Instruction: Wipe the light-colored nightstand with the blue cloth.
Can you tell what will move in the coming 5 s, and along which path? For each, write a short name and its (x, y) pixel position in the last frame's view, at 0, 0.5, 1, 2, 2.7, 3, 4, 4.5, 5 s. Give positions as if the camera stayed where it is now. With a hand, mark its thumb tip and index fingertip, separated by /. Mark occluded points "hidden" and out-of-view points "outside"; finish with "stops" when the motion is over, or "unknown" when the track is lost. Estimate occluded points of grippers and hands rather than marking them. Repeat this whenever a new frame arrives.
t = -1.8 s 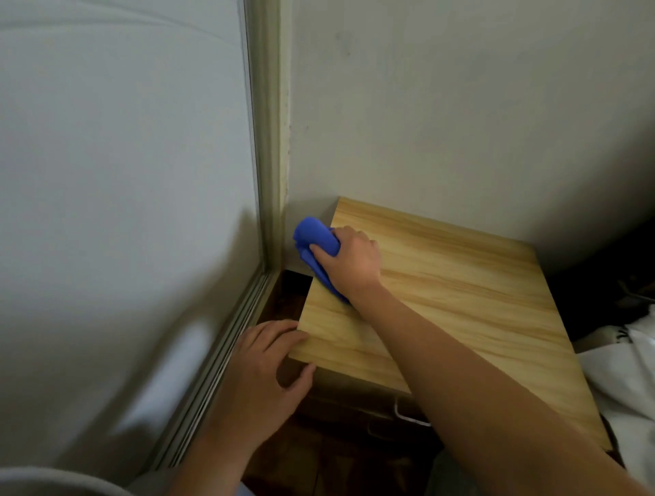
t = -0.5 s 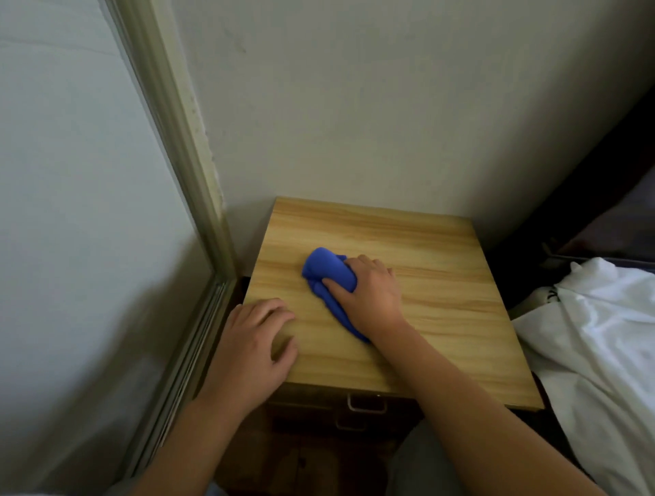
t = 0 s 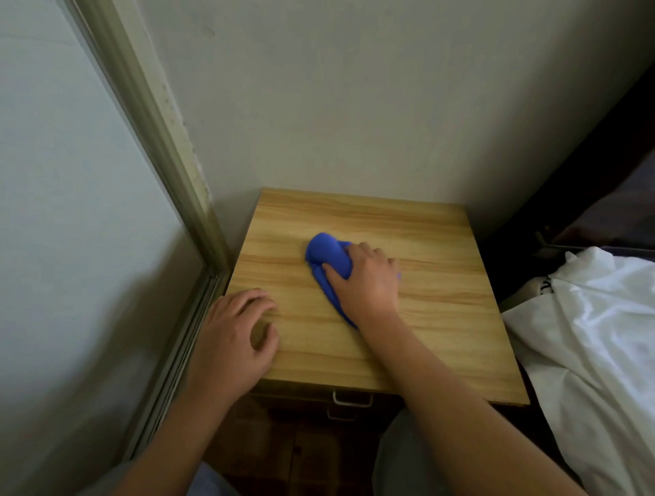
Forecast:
blue cloth: (330, 261) (345, 266) (403, 246) (384, 283) (446, 308) (314, 305) (339, 285) (373, 263) (437, 287)
left hand: (273, 328)/(275, 308) (310, 309)/(309, 287) (317, 308)/(316, 286) (314, 308)/(316, 287) (300, 324)/(308, 302) (296, 324)/(296, 303) (294, 323)/(288, 300) (330, 312)/(329, 289) (370, 279)/(370, 257)
right hand: (330, 262)/(345, 257) (347, 270)/(360, 261) (404, 248)/(416, 247) (382, 286)/(396, 280) (442, 309)/(455, 306) (313, 313)/(333, 299) (337, 288)/(354, 279) (372, 267)/(384, 257) (434, 289)/(439, 280)

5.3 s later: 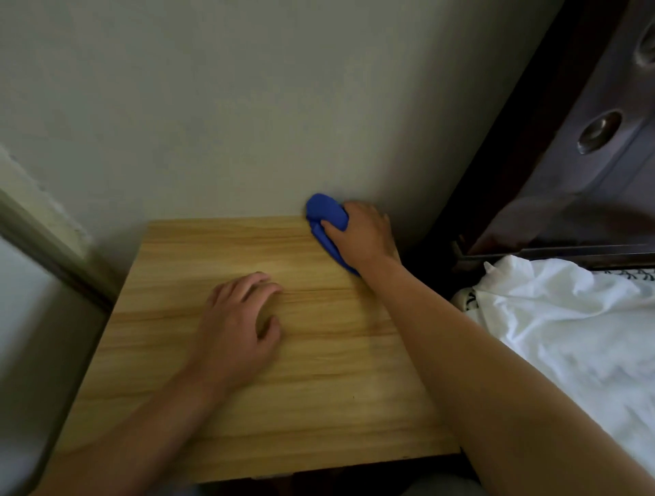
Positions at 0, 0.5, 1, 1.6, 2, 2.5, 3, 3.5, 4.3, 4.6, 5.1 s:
blue cloth: (327, 219) (314, 339) (361, 219) (388, 349) (365, 268) (318, 391) (240, 423) (292, 400) (62, 462) (145, 467) (4, 481)
left hand: (275, 320)/(279, 291) (277, 324)/(279, 293) (276, 319)/(280, 291) (274, 322)/(276, 292) (275, 322)/(276, 295) (271, 328)/(275, 301) (176, 391)/(190, 359) (173, 398)/(187, 365) outside/(43, 470) outside/(39, 473) outside
right hand: (328, 219)/(341, 232) (310, 345)/(320, 327) (356, 226)/(371, 230) (383, 354)/(394, 345) (362, 270)/(377, 264) (314, 398)/(332, 382) (241, 436)/(269, 412) (292, 409)/(317, 396) (65, 475)/(97, 434) (139, 481)/(161, 440) outside/(42, 463)

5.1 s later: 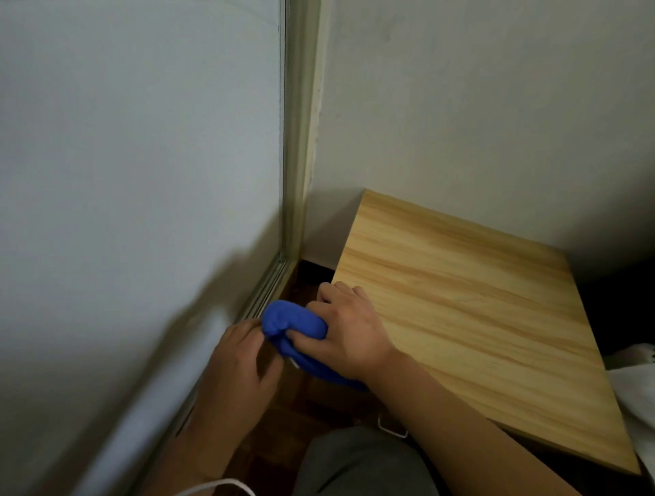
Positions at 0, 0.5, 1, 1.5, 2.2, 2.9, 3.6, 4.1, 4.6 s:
blue cloth: (295, 327) (338, 220) (325, 252) (349, 195) (503, 238) (429, 306) (504, 258) (490, 310) outside
left hand: (282, 349)/(282, 329) (326, 345)/(331, 320) (369, 316)/(371, 297) (374, 313)/(375, 292) (406, 312)/(404, 286) (393, 313)/(392, 283) (400, 312)/(404, 286) (419, 300)/(417, 274) unknown
right hand: (292, 327)/(309, 328) (334, 221)/(353, 230) (327, 254)/(338, 255) (348, 194)/(367, 208) (500, 238)/(508, 252) (432, 312)/(438, 301) (504, 257)/(512, 261) (495, 309)/(495, 305) unknown

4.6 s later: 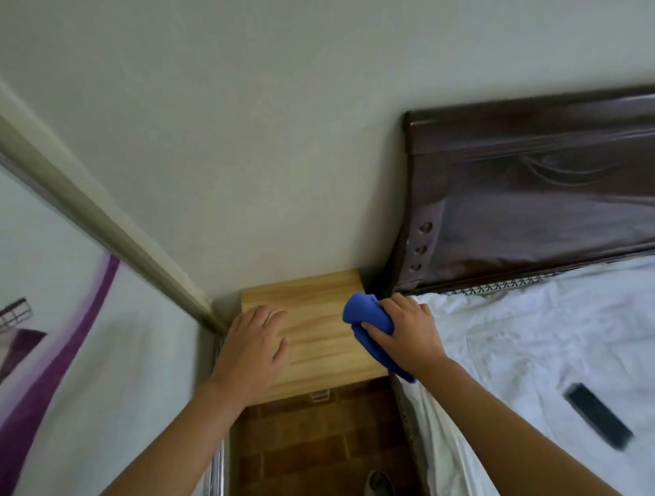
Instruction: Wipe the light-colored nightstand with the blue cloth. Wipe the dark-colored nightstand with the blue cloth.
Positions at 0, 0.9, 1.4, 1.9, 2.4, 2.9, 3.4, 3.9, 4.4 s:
blue cloth: (369, 319) outside hidden hidden hidden hidden hidden hidden hidden
left hand: (286, 335)/(285, 313) outside outside unknown
right hand: (368, 320)/(376, 313) outside unknown

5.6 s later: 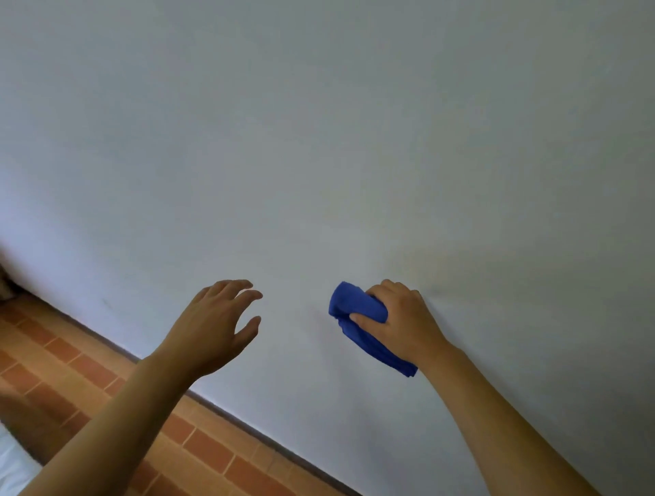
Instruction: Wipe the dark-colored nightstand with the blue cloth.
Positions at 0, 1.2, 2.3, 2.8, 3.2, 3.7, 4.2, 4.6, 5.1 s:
blue cloth: (358, 311) (78, 241) outside outside outside outside outside outside outside
left hand: (257, 317)/(258, 296) outside outside outside outside outside outside outside outside
right hand: (356, 309)/(365, 308) (74, 239)/(86, 240) outside outside outside outside outside outside outside

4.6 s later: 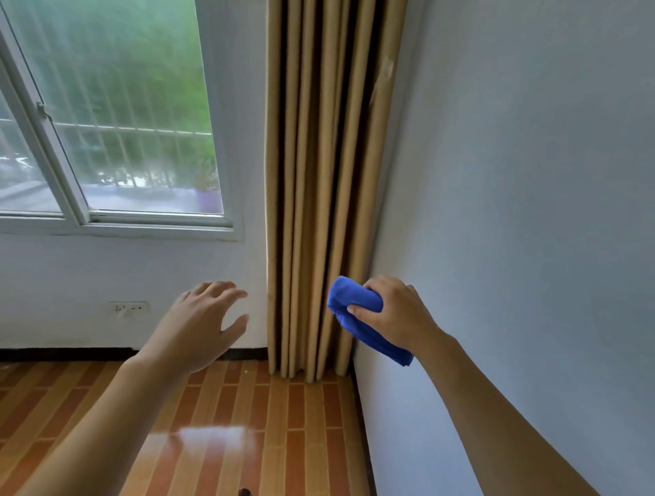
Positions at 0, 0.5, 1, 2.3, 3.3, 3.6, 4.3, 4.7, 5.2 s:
blue cloth: (355, 304) (335, 242) (285, 218) (145, 176) (12, 196) outside outside outside outside
left hand: (249, 314)/(244, 295) (260, 256)/(250, 246) (217, 227)/(206, 223) (97, 191)/(78, 195) outside outside outside outside outside
right hand: (352, 302)/(364, 302) (333, 242)/(341, 242) (283, 218)/(289, 218) (145, 174)/(144, 176) (10, 194)/(10, 194) outside outside outside outside

